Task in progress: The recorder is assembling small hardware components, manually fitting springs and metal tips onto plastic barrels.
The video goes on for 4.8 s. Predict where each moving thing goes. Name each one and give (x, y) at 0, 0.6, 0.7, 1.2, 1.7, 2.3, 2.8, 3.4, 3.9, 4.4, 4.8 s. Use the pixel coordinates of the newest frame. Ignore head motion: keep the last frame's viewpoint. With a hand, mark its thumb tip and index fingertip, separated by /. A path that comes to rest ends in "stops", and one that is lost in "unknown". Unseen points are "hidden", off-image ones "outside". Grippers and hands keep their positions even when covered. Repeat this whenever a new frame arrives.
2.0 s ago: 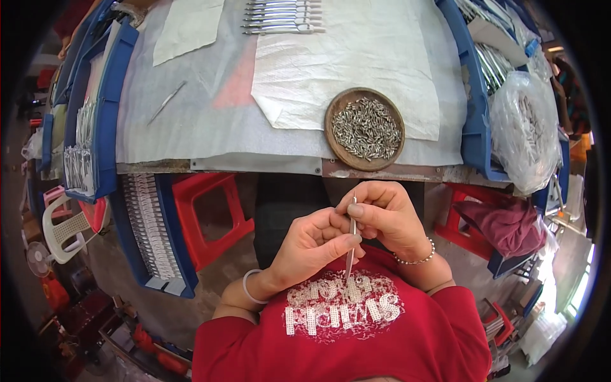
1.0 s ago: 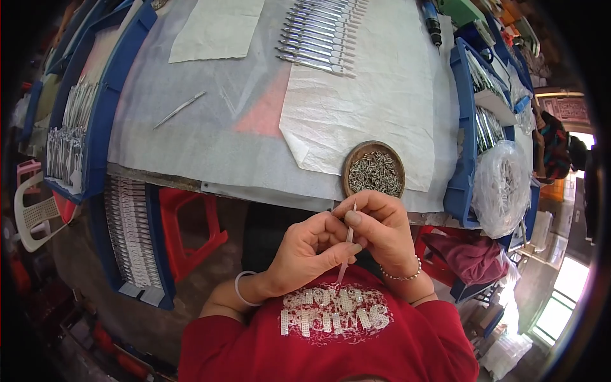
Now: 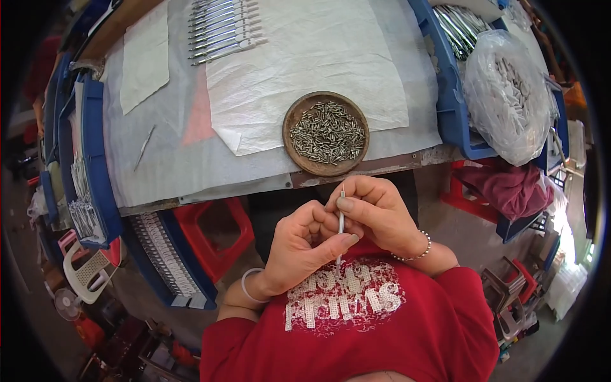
pointed metal compass leg: (341, 227) (306, 208) (299, 210) (272, 249) (284, 228) (293, 220) (321, 215) (287, 220) (311, 217) (309, 223) (325, 224)
metal compass leg with thumbscrew: hidden hidden hidden hidden hidden hidden outside (345, 61) (389, 211) (348, 263) (346, 252)
left hand: (349, 240)/(338, 230) (304, 226)/(302, 203) (289, 225)/(289, 205) (260, 249)/(279, 238) (289, 237)/(301, 225) (296, 231)/(298, 220) (320, 227)/(326, 214) (289, 225)/(294, 212) (308, 226)/(317, 209) (310, 232)/(314, 222) (323, 233)/(325, 221)
right hand: (341, 200)/(334, 206) (339, 186)/(332, 185) (337, 187)/(328, 184) (405, 78)/(392, 69) (446, 12)/(436, 5) (449, 0)/outside (437, 14)/(433, 7) outside (395, 190)/(388, 177) (342, 244)/(343, 242) (348, 236)/(347, 232)

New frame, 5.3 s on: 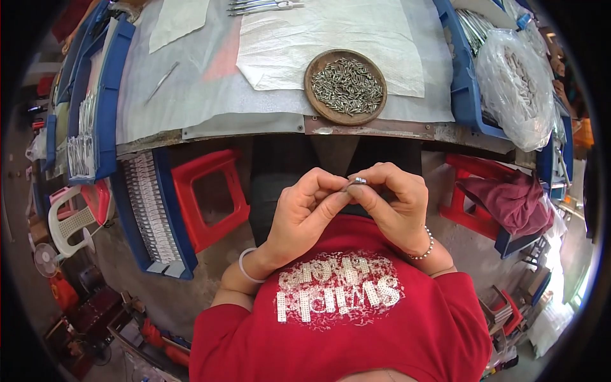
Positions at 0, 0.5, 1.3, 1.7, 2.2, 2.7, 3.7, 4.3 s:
pointed metal compass leg: (346, 188) (345, 203) (338, 207) (347, 189) (373, 200) (364, 203) (320, 213) (345, 198)
metal compass leg with thumbscrew: (357, 183) (350, 191) (331, 207) (356, 186) (389, 201) (379, 203) (331, 214) (352, 200)
left hand: (343, 196)/(346, 185) (350, 203)/(350, 201) (344, 171)/(345, 177) (344, 149)/(362, 171) (386, 174)/(395, 195) (372, 176)/(382, 194) (327, 187)/(339, 202) (357, 204)/(353, 187)
right hand: (354, 188)/(356, 178) (353, 188)/(358, 190) (345, 155)/(354, 166) (369, 149)/(373, 161) (383, 182)/(394, 144) (426, 205)/(417, 178) (531, 73)/(534, 72) (392, 187)/(392, 170)

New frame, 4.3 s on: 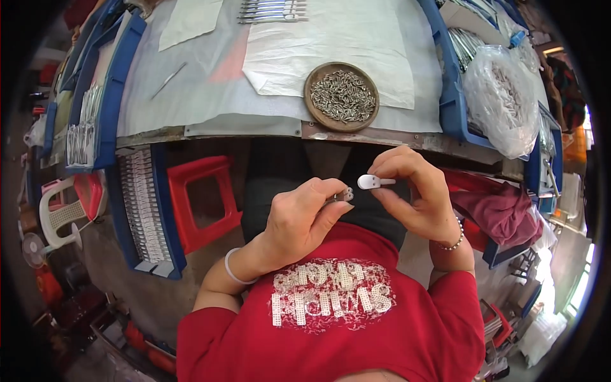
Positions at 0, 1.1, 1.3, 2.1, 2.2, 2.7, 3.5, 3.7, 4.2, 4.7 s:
pointed metal compass leg: (336, 198) (316, 216) (317, 220) (317, 223) (316, 218) (316, 208) (319, 203) (318, 197) stops
metal compass leg with thumbscrew: (343, 197) (322, 218) (323, 222) (322, 223) (320, 219) (320, 209) (323, 204) (322, 198) (318, 199) (321, 194)
white plastic compass head: (372, 181) (346, 183) (341, 193) (332, 198) (328, 195) (328, 178) (332, 166) (334, 164) stops
left hand: (347, 204)/(343, 188) (328, 187)/(342, 209) (331, 190)/(345, 211) (324, 190)/(342, 206) (320, 188)/(338, 204) (316, 172)/(341, 185) (319, 165)/(341, 178) (320, 164)/(341, 177) (313, 163)/(335, 175) (316, 157)/(338, 172)
right hand: (380, 189)/(380, 172) (361, 190)/(354, 178) (358, 200)/(347, 188) (337, 114)/(329, 138) (335, 112)/(326, 134) (337, 93)/(328, 111) (332, 85)/(325, 96) (356, 82)/(355, 73) (351, 96)/(355, 91) (354, 88)/(358, 82)

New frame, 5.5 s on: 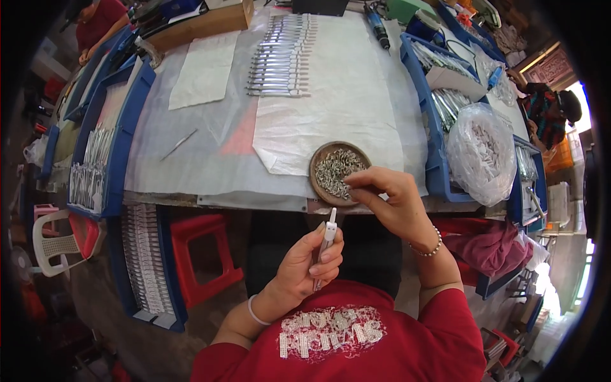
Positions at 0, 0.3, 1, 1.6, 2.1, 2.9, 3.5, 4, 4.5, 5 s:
white plastic compass head: (330, 229) (332, 226) (335, 228) (342, 238) (337, 237) (330, 228) (328, 225) (327, 221) (330, 222) (338, 226)
small metal screw: (345, 181) (346, 228) (338, 234) hidden hidden hidden hidden hidden hidden hidden
small metal screw: hidden hidden hidden hidden hidden (353, 186) (352, 193) (345, 213) (338, 224) (341, 229)
left hand: (318, 227)/(339, 236) (318, 227)/(341, 235) (325, 231)/(336, 240) (331, 238)/(352, 240) (325, 235)/(345, 247) (319, 227)/(343, 236) (312, 223)/(339, 231) (312, 218)/(334, 226) (317, 219)/(336, 233) (327, 223)/(342, 230)
right hand: (359, 192)/(354, 183) (359, 228)/(356, 222) (341, 238)/(345, 233) (348, 227)/(341, 223) (353, 171)/(354, 166) (359, 186)/(359, 180) (359, 193)/(355, 190) (355, 218)/(347, 208) (345, 222)/(345, 211) (342, 225)/(341, 210)

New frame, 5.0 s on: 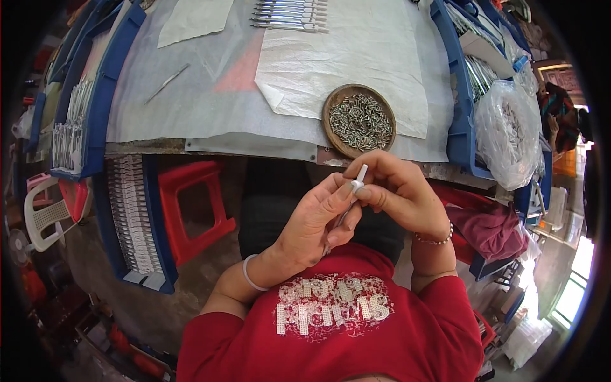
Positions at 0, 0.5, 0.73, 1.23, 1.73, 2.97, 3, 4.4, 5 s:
pointed metal compass leg: (340, 218) (331, 227) (331, 231) (303, 233) (274, 44) (281, 33) stops
metal compass leg with thumbscrew: (343, 219) (336, 228) (335, 232) (308, 234) (278, 49) (282, 31) stops
white plastic compass head: (356, 185) (349, 191) (352, 196) (328, 198) (331, 46) (317, 35) stops
pointed metal compass leg: (168, 83) (168, 83) (168, 83) (168, 83) (168, 83) hidden hidden (339, 233) (292, 214)
left hand: (342, 180)/(357, 190) (331, 185)/(356, 203) (333, 186)/(358, 206) (324, 190)/(339, 196) (215, 134)/(246, 113) (186, 78)/(186, 71) (185, 78)/(185, 68) (344, 237)/(343, 235) (298, 210)/(297, 206)
right hand: (360, 185)/(359, 167) (393, 125)/(372, 129) (373, 107)/(368, 130) (346, 218)/(330, 200) (336, 55)/(329, 44) (363, 209)/(358, 195) (362, 213)/(357, 200) (346, 204)/(342, 208) (460, 180)/(460, 163)

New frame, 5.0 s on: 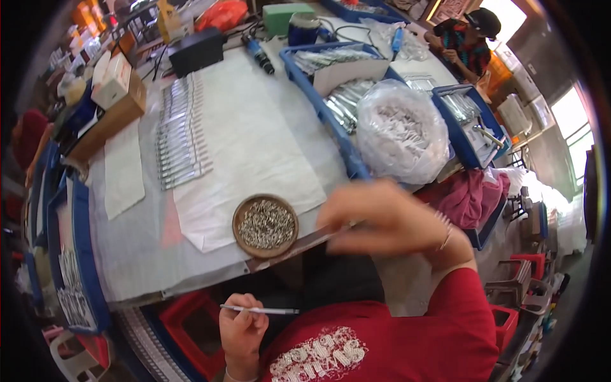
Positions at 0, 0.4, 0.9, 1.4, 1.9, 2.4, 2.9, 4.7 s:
pointed metal compass leg: (260, 309) (258, 310) (269, 310) (275, 310) (282, 309) (279, 322) (266, 306) (289, 303)
small bunch of metal compass legs: hidden hidden hidden hidden (279, 78) (268, 138) (282, 143) (282, 143)
metal compass leg with thumbscrew: hidden hidden hidden hidden hidden hidden (319, 250) (293, 295)
left hand: (245, 312)/(247, 308) (250, 309)/(254, 305) (259, 306)/(266, 301) (267, 306)/(274, 302) (272, 304)/(281, 300) (270, 317)/(278, 313) (265, 299)/(277, 289) (288, 307)/(289, 305)
right hand: (336, 239)/(328, 226) (336, 98)/(333, 96) (326, 107)/(328, 103) (327, 106)/(330, 103) (295, 88)/(296, 81) (286, 139)/(280, 139) (313, 259)/(300, 250) (290, 301)/(293, 297)

